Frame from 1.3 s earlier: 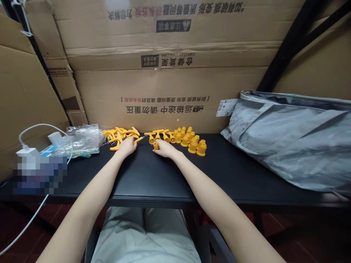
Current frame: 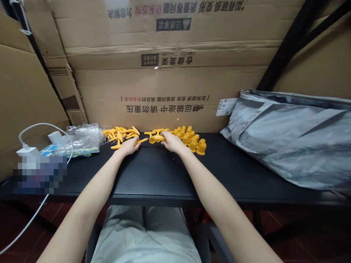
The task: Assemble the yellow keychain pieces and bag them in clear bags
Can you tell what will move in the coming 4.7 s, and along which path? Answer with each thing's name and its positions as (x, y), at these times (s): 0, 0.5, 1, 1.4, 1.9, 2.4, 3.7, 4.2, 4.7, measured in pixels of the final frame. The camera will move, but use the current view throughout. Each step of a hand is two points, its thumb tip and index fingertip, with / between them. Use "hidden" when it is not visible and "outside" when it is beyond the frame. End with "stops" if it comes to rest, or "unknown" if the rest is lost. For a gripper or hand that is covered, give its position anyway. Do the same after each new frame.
right hand: (162, 143)/(160, 137) (167, 142)/(163, 137) (169, 141)/(163, 136) (164, 144)/(160, 138) (157, 139)/(157, 141) (155, 140)/(158, 141) (157, 133)/(159, 145) (157, 143)/(157, 139) (156, 139)/(157, 143)

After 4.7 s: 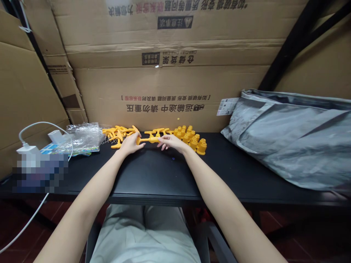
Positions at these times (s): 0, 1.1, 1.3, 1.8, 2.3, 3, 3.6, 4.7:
yellow T-handle corkscrew: (141, 140) (141, 140) (141, 140) (142, 140) (142, 139) (160, 122) (159, 129) (159, 129)
yellow plastic corkscrew sleeve: (155, 140) (156, 140) (156, 140) (156, 140) (156, 139) (171, 128) (163, 135) hidden
left hand: (144, 144)/(142, 137) (146, 144)/(142, 138) (146, 144)/(142, 137) (146, 144)/(142, 137) (146, 144)/(142, 136) (145, 143)/(144, 132) (147, 146)/(148, 143) (151, 145)/(154, 142)
right hand: (156, 139)/(158, 143) (156, 136)/(160, 144) (157, 135)/(160, 144) (159, 134)/(161, 143) (159, 133)/(162, 140) (174, 125)/(174, 128) (162, 137)/(162, 133) (181, 138)/(178, 137)

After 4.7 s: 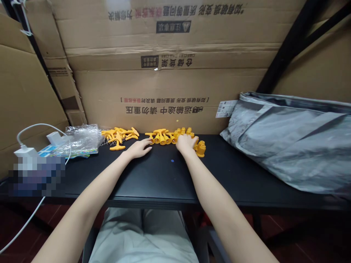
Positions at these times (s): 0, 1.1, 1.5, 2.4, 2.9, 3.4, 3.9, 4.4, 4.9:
yellow T-handle corkscrew: hidden (108, 133) (120, 130) (133, 135) (138, 139) (139, 144) stops
yellow plastic corkscrew sleeve: (184, 142) (160, 146) (155, 146) (152, 146) (153, 144) (154, 144) (156, 143) stops
left hand: (150, 147)/(153, 144) (114, 138)/(116, 135) (128, 131)/(124, 131) (135, 133)/(133, 133) (142, 139)/(140, 135) (143, 146)/(136, 131) (141, 146)/(142, 141) stops
right hand: (180, 140)/(177, 139) (158, 150)/(159, 148) (156, 149)/(153, 145) (151, 150)/(152, 146) (153, 148)/(152, 144) (154, 147)/(153, 143) (157, 146)/(155, 141) stops

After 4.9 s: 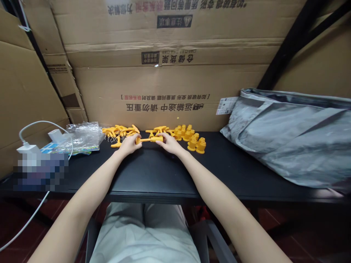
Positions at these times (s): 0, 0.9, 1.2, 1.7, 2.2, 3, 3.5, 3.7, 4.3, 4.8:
yellow T-handle corkscrew: (140, 140) (141, 140) (141, 140) (141, 139) (141, 139) (141, 139) (147, 127) (152, 124) (148, 130) hidden
yellow plastic corkscrew sleeve: (157, 139) (157, 139) (155, 139) (156, 138) (155, 138) (154, 138) (161, 129) (164, 128) (158, 132) hidden
left hand: (141, 144)/(142, 139) (141, 142)/(142, 138) (141, 142)/(142, 138) (142, 143)/(143, 137) (144, 142)/(142, 137) (144, 141)/(142, 137) (142, 138)/(139, 127) (134, 139)/(135, 136) (125, 143)/(122, 138) (122, 144)/(123, 140)
right hand: (156, 142)/(156, 136) (159, 131)/(161, 144) (157, 136)/(157, 138) (159, 131)/(158, 143) (157, 139)/(157, 136) (157, 138)/(157, 137) (163, 130)/(165, 129) (164, 130)/(167, 125) (149, 136)/(144, 132) (153, 138)/(150, 132)

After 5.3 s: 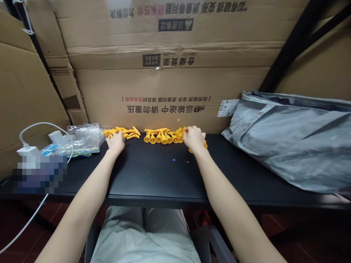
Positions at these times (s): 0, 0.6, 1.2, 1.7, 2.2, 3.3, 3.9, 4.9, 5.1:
yellow T-handle corkscrew: (117, 139) (137, 142) (140, 143) stops
yellow plastic corkscrew sleeve: (192, 148) (186, 147) (167, 144) (163, 143) (163, 144) (158, 142) stops
left hand: (121, 140)/(122, 136) (136, 144)/(137, 143) (138, 146)/(140, 146) (138, 146)/(141, 145) (138, 145)/(140, 145) (142, 144)/(143, 140) stops
right hand: (186, 133)/(185, 132) (181, 140)/(182, 140) (165, 147)/(168, 147) (168, 147)/(164, 142) (167, 146)/(163, 143) (158, 145)/(157, 139) (158, 137)/(160, 144) (158, 142)/(160, 141) (159, 138)/(162, 146)

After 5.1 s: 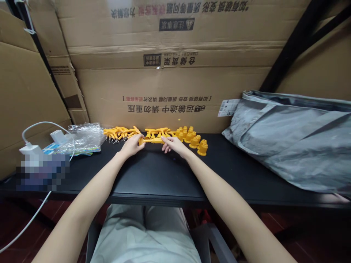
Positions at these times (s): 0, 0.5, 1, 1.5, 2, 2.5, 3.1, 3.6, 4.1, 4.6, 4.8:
yellow T-handle corkscrew: (143, 141) (142, 141) (142, 141) (142, 141) (143, 141) (143, 142) (165, 125) (158, 127) (156, 130) hidden hidden
yellow plastic corkscrew sleeve: (157, 140) (157, 140) (156, 141) (157, 140) (156, 140) (156, 140) (176, 131) (162, 136) (159, 136) hidden hidden
left hand: (144, 143)/(144, 139) (145, 144)/(143, 139) (145, 144)/(143, 139) (146, 144)/(143, 139) (146, 144)/(144, 139) (146, 144)/(144, 139) (146, 146)/(145, 136) (145, 147)/(146, 142) (145, 147)/(146, 145) (128, 141)/(130, 139) (126, 143)/(127, 139)
right hand: (160, 137)/(162, 145) (159, 143)/(158, 135) (158, 140)/(159, 143) (159, 143)/(158, 137) (159, 139)/(159, 143) (159, 136)/(159, 142) (173, 131)/(177, 131) (160, 138)/(161, 133) (158, 137)/(157, 130) (161, 139)/(158, 129) (166, 136)/(163, 127)

